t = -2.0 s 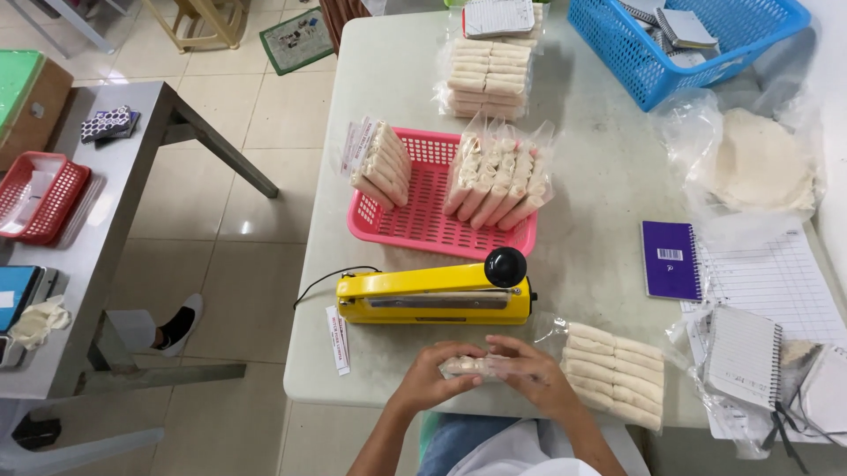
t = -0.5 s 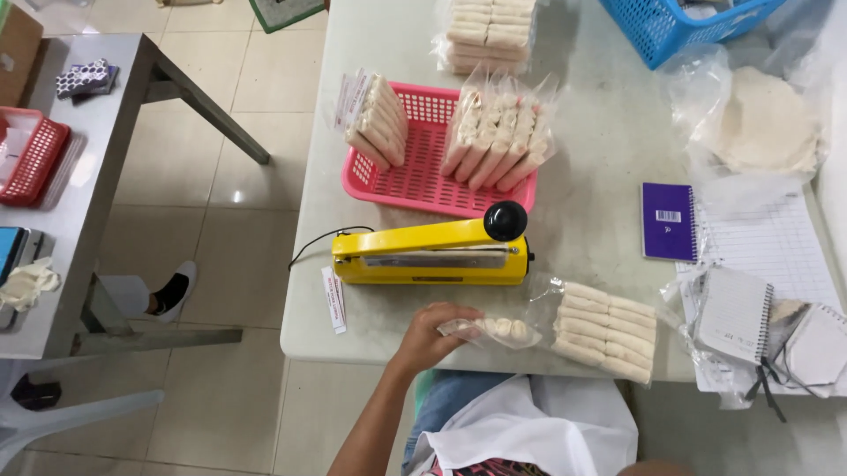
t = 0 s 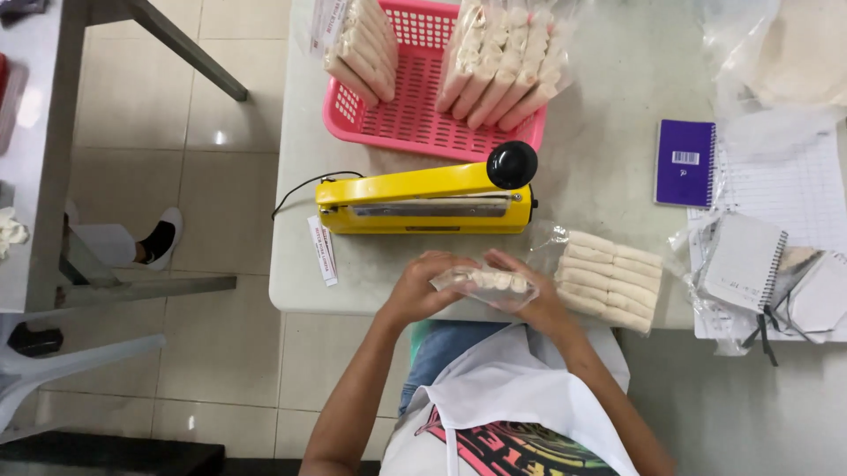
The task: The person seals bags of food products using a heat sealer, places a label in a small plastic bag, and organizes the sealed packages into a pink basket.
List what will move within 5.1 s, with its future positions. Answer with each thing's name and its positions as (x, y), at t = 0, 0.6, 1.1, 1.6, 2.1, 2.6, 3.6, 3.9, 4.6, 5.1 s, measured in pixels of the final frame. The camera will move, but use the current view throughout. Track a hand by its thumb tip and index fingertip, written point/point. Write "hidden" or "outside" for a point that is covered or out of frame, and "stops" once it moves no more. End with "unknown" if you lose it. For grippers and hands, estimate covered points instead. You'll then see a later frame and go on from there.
clear bag of spring rolls: (490, 283) (479, 281) (490, 282) (481, 295) (471, 267) (426, 250) (424, 246) (422, 245) (430, 248) (473, 284)
left hand: (473, 287)/(478, 267) (456, 280)/(467, 275) (459, 290)/(469, 266) (472, 283)/(484, 279) (460, 283)/(457, 251) (416, 263)/(413, 239) (409, 244)/(412, 237) (371, 221)/(419, 215) (428, 261)/(421, 226) (459, 303)/(465, 280)
right hand: (485, 309)/(493, 251) (510, 283)/(497, 281) (498, 309)/(499, 255) (497, 286)/(491, 281) (493, 201)/(494, 205) (520, 135)/(521, 158) (495, 143)/(506, 169) (495, 140)/(506, 168) (499, 163)/(517, 132) (513, 286)/(514, 278)

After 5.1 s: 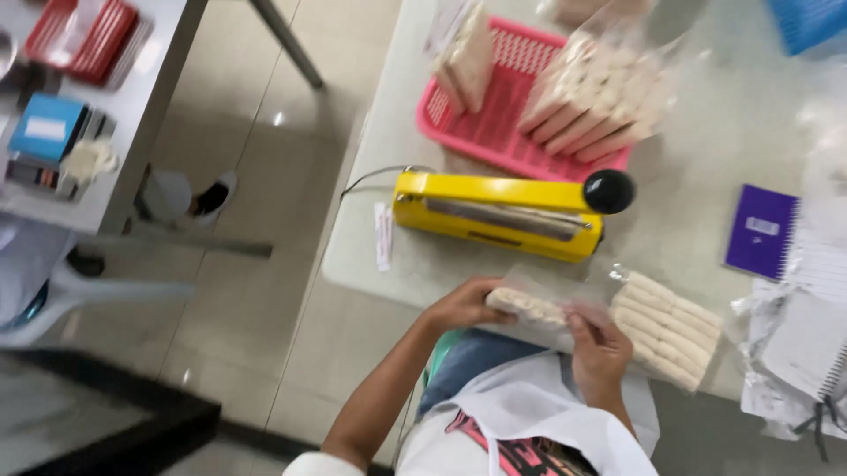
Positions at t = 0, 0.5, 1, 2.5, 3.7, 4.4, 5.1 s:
clear bag of spring rolls: (532, 307) (521, 307) (523, 307) (523, 296) (558, 305) (552, 308) (521, 292)
white paper label with red print: (384, 235) (381, 236) (390, 256) (477, 274) (574, 297) (556, 302) (537, 242)
left hand: (515, 323)/(524, 302) (392, 249)/(370, 247) (377, 255)/(397, 242) (458, 268)/(470, 261) (558, 299)/(566, 291) (537, 301)/(550, 302) (533, 269)/(523, 264)
right hand: (573, 318)/(575, 311) (558, 315)/(557, 312) (561, 316)/(558, 313) (574, 300)/(558, 300) (582, 298)/(564, 292) (583, 300)/(564, 293) (578, 232)/(571, 240)

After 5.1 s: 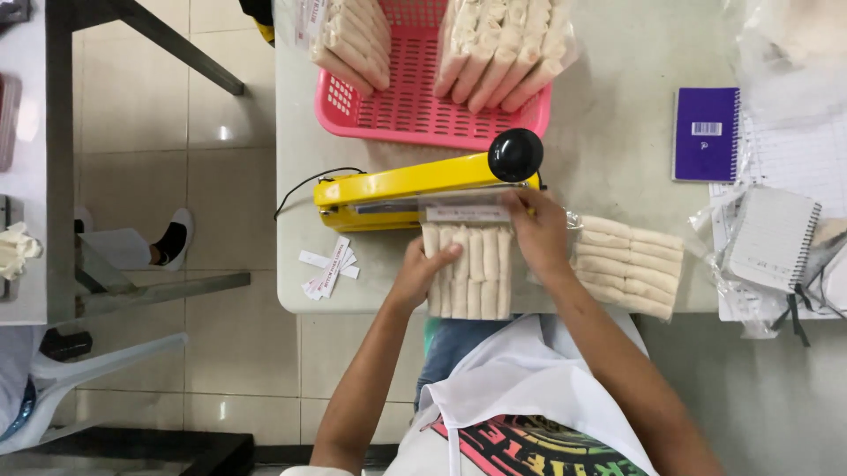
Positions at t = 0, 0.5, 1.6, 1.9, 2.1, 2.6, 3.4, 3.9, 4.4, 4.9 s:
clear bag of spring rolls: (467, 267) (452, 262) (448, 260) (430, 266) (329, 179) (383, 29) (381, 62) stops
clear bag of spring rolls: (626, 266) (626, 266) (626, 266) (626, 266) (626, 266) (626, 275) (515, 289) (516, 292) (508, 277) (514, 273)
white paper label with red print: (467, 213) (447, 200) (444, 201) (442, 216) (315, 101) outside hidden hidden hidden hidden
left hand: (468, 244)/(459, 240) (433, 231)/(448, 230) (438, 225)/(438, 223) (441, 252)/(429, 237) (327, 168)/(295, 156) (365, 24)/(360, 10) (502, 302)/(509, 270) (486, 281)/(501, 277) (494, 289)/(491, 255) (498, 273)/(502, 268)
right hand: (507, 190)/(505, 199) (458, 114)/(466, 115) (505, 151)/(512, 171) (473, 141)/(479, 139) (528, 245)/(550, 226) (558, 270)/(557, 276) (560, 294)/(547, 290) (544, 282)/(533, 280) (548, 205)/(544, 215) (500, 201)/(503, 204)

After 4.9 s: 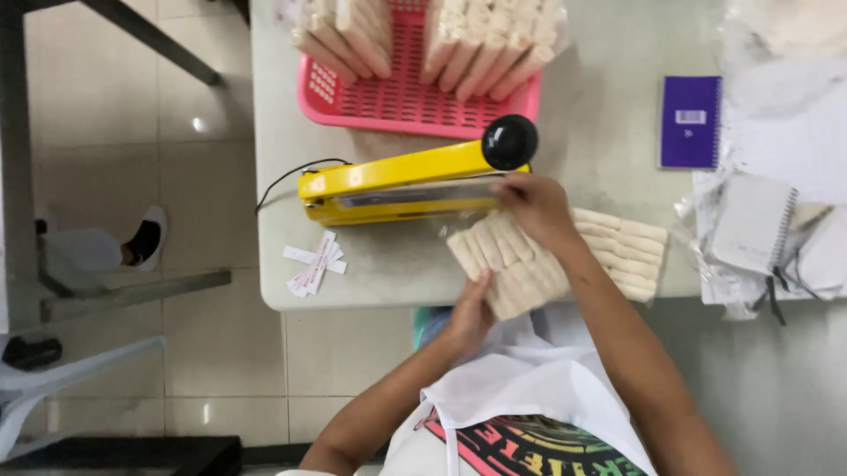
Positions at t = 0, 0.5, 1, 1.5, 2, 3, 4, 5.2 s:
clear bag of spring rolls: (510, 262) (509, 253) (484, 257) (491, 254) (490, 252) (490, 260) (470, 290) (415, 238)
left hand: (493, 262)/(496, 257) (442, 269)/(424, 252) (438, 312)/(420, 274) (427, 305)/(418, 276) (439, 307)/(439, 295) (465, 322)/(459, 291) (455, 304)/(435, 299) (403, 229)/(410, 223)
right hand: (495, 189)/(498, 192) (495, 258)/(504, 241) (479, 263)/(475, 242) (471, 295)/(457, 271) (454, 310)/(455, 314) (470, 322)/(471, 270) (499, 282)/(494, 277) (437, 110)/(450, 118)

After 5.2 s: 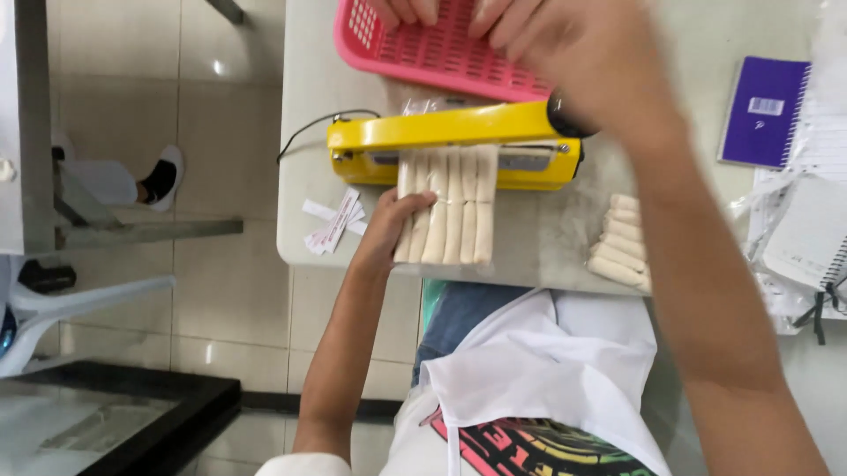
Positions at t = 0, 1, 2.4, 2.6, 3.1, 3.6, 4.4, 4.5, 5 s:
clear bag of spring rolls: (446, 205) (447, 202) (503, 257) (505, 258) (520, 270) (549, 274) (552, 275) (554, 274) (524, 249)
white paper label with red print: (340, 219) (340, 219) (338, 211) (339, 208) (521, 283) (581, 279) (569, 269) (569, 270) (533, 241)
left hand: (434, 195)/(439, 190) (439, 185)/(437, 181) (333, 217)/(327, 215) (330, 214)/(332, 208) (482, 266)/(495, 275) (533, 258)/(538, 277) (543, 267)/(540, 265) (541, 272)/(539, 267) (512, 265)/(511, 243)
right hand: (490, 64)/(502, 75) (546, 75)/(557, 104) (538, 249)/(536, 250) (542, 245)/(538, 246) (564, 260)/(542, 256) (562, 267)/(539, 258) (569, 270)/(542, 259) (570, 268)/(542, 257) (588, 222)/(560, 229)

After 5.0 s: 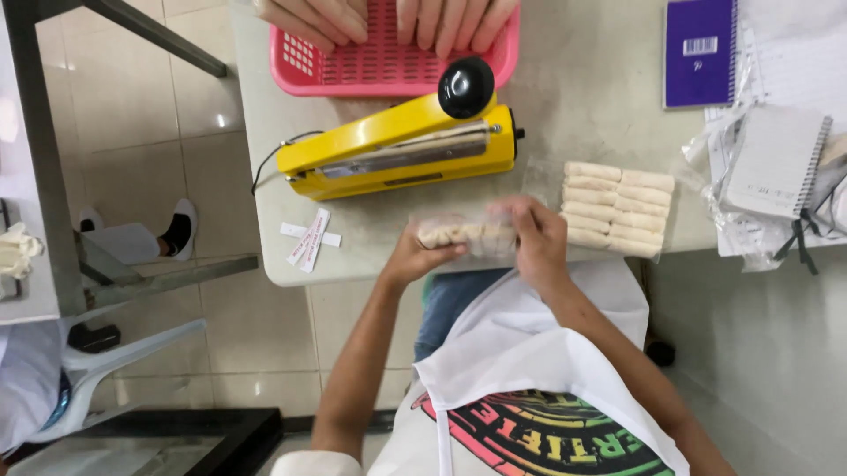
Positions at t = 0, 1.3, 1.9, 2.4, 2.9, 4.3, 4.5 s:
clear bag of spring rolls: (466, 237) (421, 226) (358, 228) outside (330, 8) stops
white paper label with red print: (470, 227) (392, 161) (367, 173) outside hidden hidden hidden
left hand: (465, 254)/(461, 234) (402, 199)/(409, 189) (352, 209)/(347, 191) outside (422, 137)/(423, 130) (452, 217)/(454, 215) (434, 230)/(438, 229)
right hand: (514, 199)/(496, 212) (477, 94)/(490, 113) (469, 136)/(483, 91) (538, 237)/(544, 232) (534, 201)/(555, 202) (532, 248)/(544, 221) (529, 236)/(529, 233)

